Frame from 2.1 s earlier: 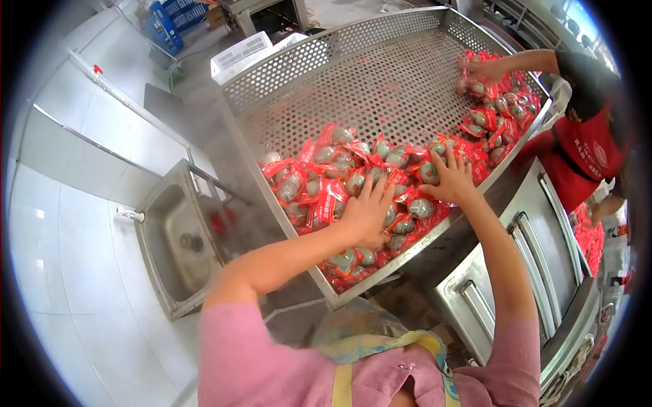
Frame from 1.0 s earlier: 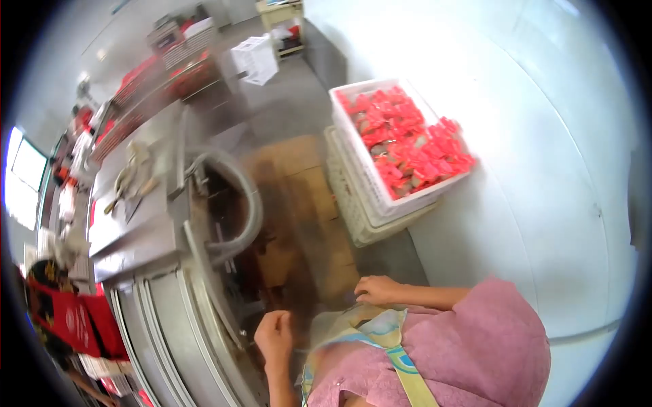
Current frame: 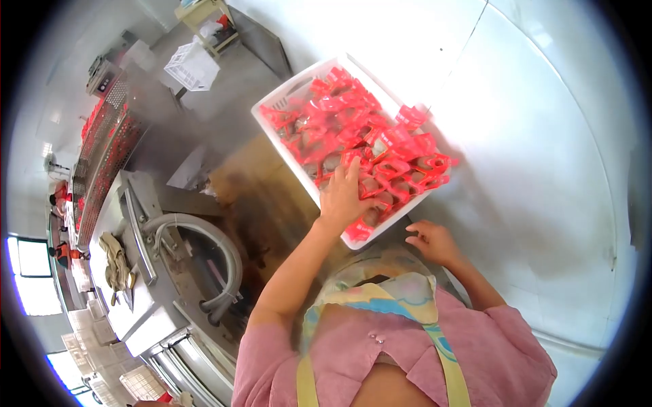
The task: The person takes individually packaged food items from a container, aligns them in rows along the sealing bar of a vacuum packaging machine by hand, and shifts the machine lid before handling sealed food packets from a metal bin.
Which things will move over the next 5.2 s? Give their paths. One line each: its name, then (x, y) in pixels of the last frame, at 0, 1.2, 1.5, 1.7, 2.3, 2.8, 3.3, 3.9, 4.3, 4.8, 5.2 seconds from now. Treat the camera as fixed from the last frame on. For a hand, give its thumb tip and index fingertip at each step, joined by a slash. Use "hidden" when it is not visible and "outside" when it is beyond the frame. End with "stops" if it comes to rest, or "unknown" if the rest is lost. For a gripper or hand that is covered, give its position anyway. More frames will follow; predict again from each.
red-edged clear egg packet: hidden (322, 159) (292, 196) (271, 225) outside outside outside outside outside outside outside
red-edged clear egg packet: hidden (330, 195) (317, 223) (309, 235) (250, 351) (236, 392) (246, 387) stops
red-edged clear egg packet: hidden hidden hidden hidden (242, 324) (215, 394) (219, 399) (225, 403) (228, 405) outside outside
red-edged clear egg packet: hidden hidden hidden hidden (238, 321) (211, 385) (215, 386) (219, 391) stops
red-edged clear egg packet: hidden hidden hidden hidden (232, 314) (207, 379) (212, 385) stops
red-edged clear egg packet: hidden hidden hidden hidden (241, 297) (208, 375) stops
left hand: (376, 201)/(353, 157) (313, 185)/(312, 179) (295, 219)/(292, 213) (283, 243)/(279, 237) (242, 395)/(236, 395) outside outside outside outside outside outside
right hand: (410, 241)/(410, 230) (404, 141)/(391, 108) (393, 155)/(380, 137) (394, 147)/(386, 142) (230, 323)/(225, 324) (203, 391)/(201, 390) (215, 394)/(202, 392) outside outside outside outside

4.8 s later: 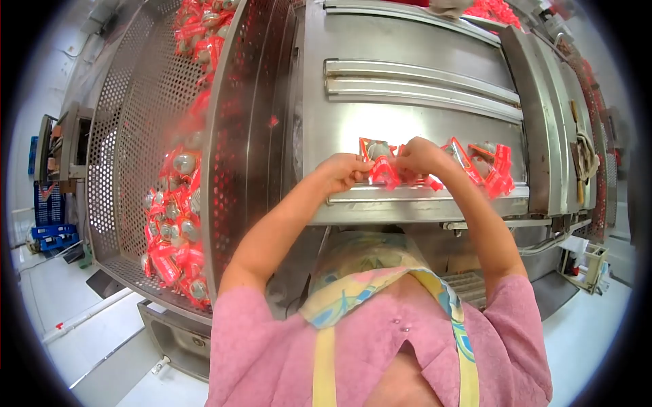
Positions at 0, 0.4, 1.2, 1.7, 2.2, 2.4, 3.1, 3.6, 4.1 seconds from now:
red-edged clear egg packet: (379, 160) (373, 159) (358, 164) (355, 169) (354, 165) (349, 169) stops
red-edged clear egg packet: (430, 181) (430, 181) (430, 181) (430, 181) (414, 160) (411, 159) (399, 152) stops
left hand: (372, 163)/(369, 166) (360, 173)/(353, 169) (342, 177)/(336, 170) (343, 175)/(332, 159) (393, 192)/(388, 180) (422, 172)/(413, 173) (395, 165)/(389, 152) (387, 170)/(388, 135) (383, 171)/(381, 145)
right hand: (390, 163)/(408, 175) (387, 165)/(391, 173) (377, 175)/(386, 177) (381, 178)/(384, 175) (437, 161)/(441, 163) (434, 168)/(439, 170) (424, 165)/(426, 167) (421, 169)/(427, 172) (423, 178)/(427, 178)

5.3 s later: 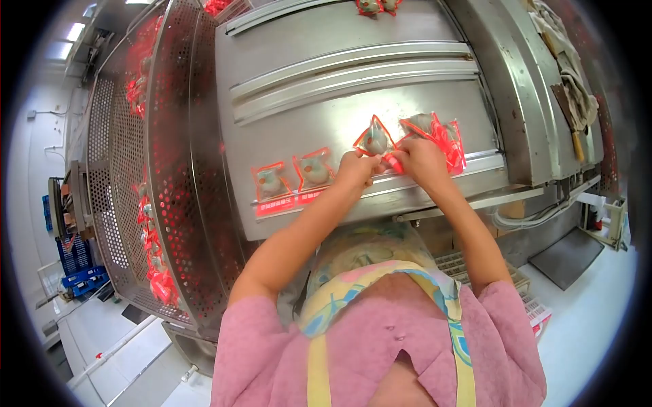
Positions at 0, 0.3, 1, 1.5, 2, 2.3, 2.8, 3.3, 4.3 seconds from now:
red-edged clear egg packet: (377, 143) (379, 141) (358, 148) (361, 149) (361, 146) (361, 150) (363, 156) (361, 160) (353, 162)
red-edged clear egg packet: (440, 149) (440, 149) (440, 149) (440, 149) (440, 149) (440, 149) (440, 149) (420, 148) (414, 149)
red-edged clear egg packet: (425, 127) (425, 127) (425, 127) (425, 127) (425, 127) (425, 127) (425, 127) (425, 127) (465, 112)
red-edged clear egg packet: (454, 144) (454, 144) (454, 144) (454, 144) (454, 144) (454, 144) (454, 144) (454, 144) (481, 110)
left hand: (380, 154)/(378, 158) (384, 153)/(378, 155) (342, 166)/(335, 150) (343, 164)/(338, 145) (348, 168)/(339, 140) (340, 168)/(336, 148) (338, 164)/(336, 154) (367, 198)/(367, 179) (419, 158)/(416, 162)
right hand: (398, 153)/(404, 156) (393, 154)/(397, 162) (383, 162)/(389, 161) (385, 172)/(390, 166) (384, 167)/(393, 163) (386, 171)/(394, 166) (383, 164)/(391, 163) (414, 153)/(415, 149) (471, 139)/(472, 121)

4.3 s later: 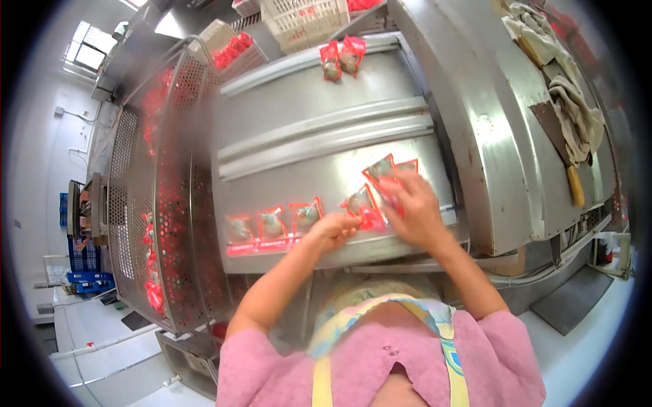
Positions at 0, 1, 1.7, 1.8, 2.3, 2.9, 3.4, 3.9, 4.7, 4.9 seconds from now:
red-edged clear egg packet: (363, 208) (356, 200) (354, 205) (354, 206) (349, 215) (343, 212) stops
red-edged clear egg packet: (383, 175) (387, 174) (387, 174) (387, 174) (383, 180) (393, 176) (388, 190) (402, 191) (410, 191) (417, 192)
red-edged clear egg packet: (406, 170) (410, 177) (410, 177) (410, 177) (410, 177) (419, 163) stops
left hand: (359, 217)/(356, 221) (345, 223)/(344, 201) (335, 215)/(329, 201) (334, 212)/(327, 200) (345, 245)/(349, 235) (393, 188)/(391, 191) (390, 205)/(387, 203) (389, 206)/(386, 195) (403, 208)/(388, 187) (407, 208)/(392, 188)
right hand: (390, 201)/(389, 184) (370, 213)/(378, 213) (368, 209)/(376, 210) (370, 212)/(378, 212) (411, 213)/(418, 210) (436, 169)/(441, 174) (404, 201)/(411, 205) (423, 203)/(431, 202) (433, 203)/(439, 198) (439, 198)/(444, 192)

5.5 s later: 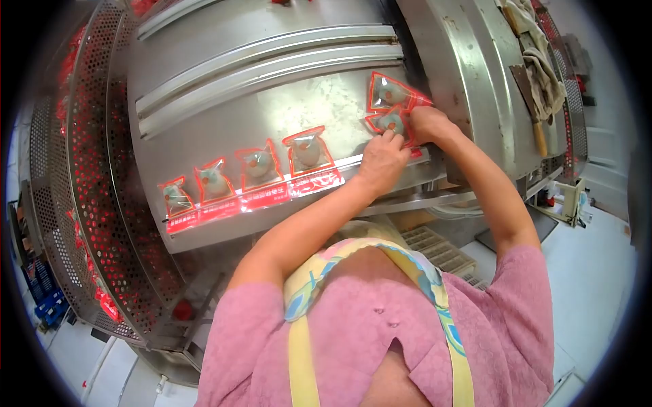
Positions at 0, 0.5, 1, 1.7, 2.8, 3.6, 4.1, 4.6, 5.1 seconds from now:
red-edged clear egg packet: (392, 94) (392, 94) (392, 94) (392, 97) (359, 122) (355, 126) (355, 129) (358, 133) (358, 136)
left hand: (399, 160)/(403, 154) (407, 162)/(411, 155) (410, 170)/(413, 162) (413, 170)/(417, 159) (364, 136)/(352, 139) (336, 144)/(334, 129) (337, 142)/(332, 123) (344, 143)/(333, 125) (374, 172)/(380, 159)
right hand: (420, 141)/(415, 129) (414, 130)/(414, 129) (414, 137)/(417, 138) (418, 108)/(419, 104) (377, 129)/(383, 136) (381, 136)/(385, 135) (379, 142)/(383, 139) (388, 143)/(390, 147) (423, 162)/(421, 156)

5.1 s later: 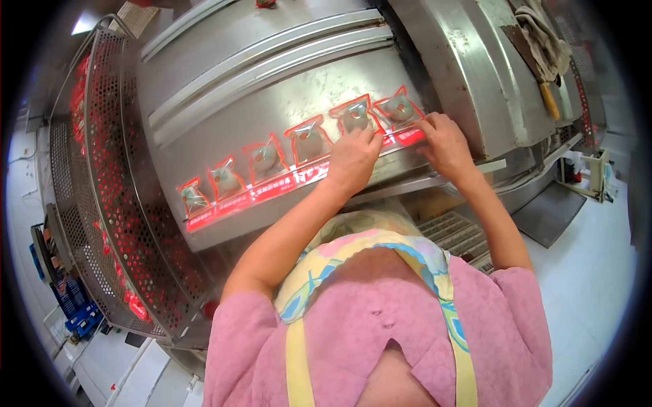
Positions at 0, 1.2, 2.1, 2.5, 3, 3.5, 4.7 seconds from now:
red-edged clear egg packet: (357, 119) (360, 132) stops
left hand: (375, 153)/(379, 139) (342, 168)/(340, 160) (286, 206)/(282, 201) (235, 220)/(234, 219) (200, 236)/(199, 232) (256, 258)/(245, 253) (348, 227)/(339, 225)
right hand: (424, 137)/(421, 130) (404, 152)/(407, 143) (381, 220)/(385, 214) (357, 257)/(358, 251) (348, 271)/(350, 265) (364, 259)/(366, 253) (432, 229)/(432, 226)

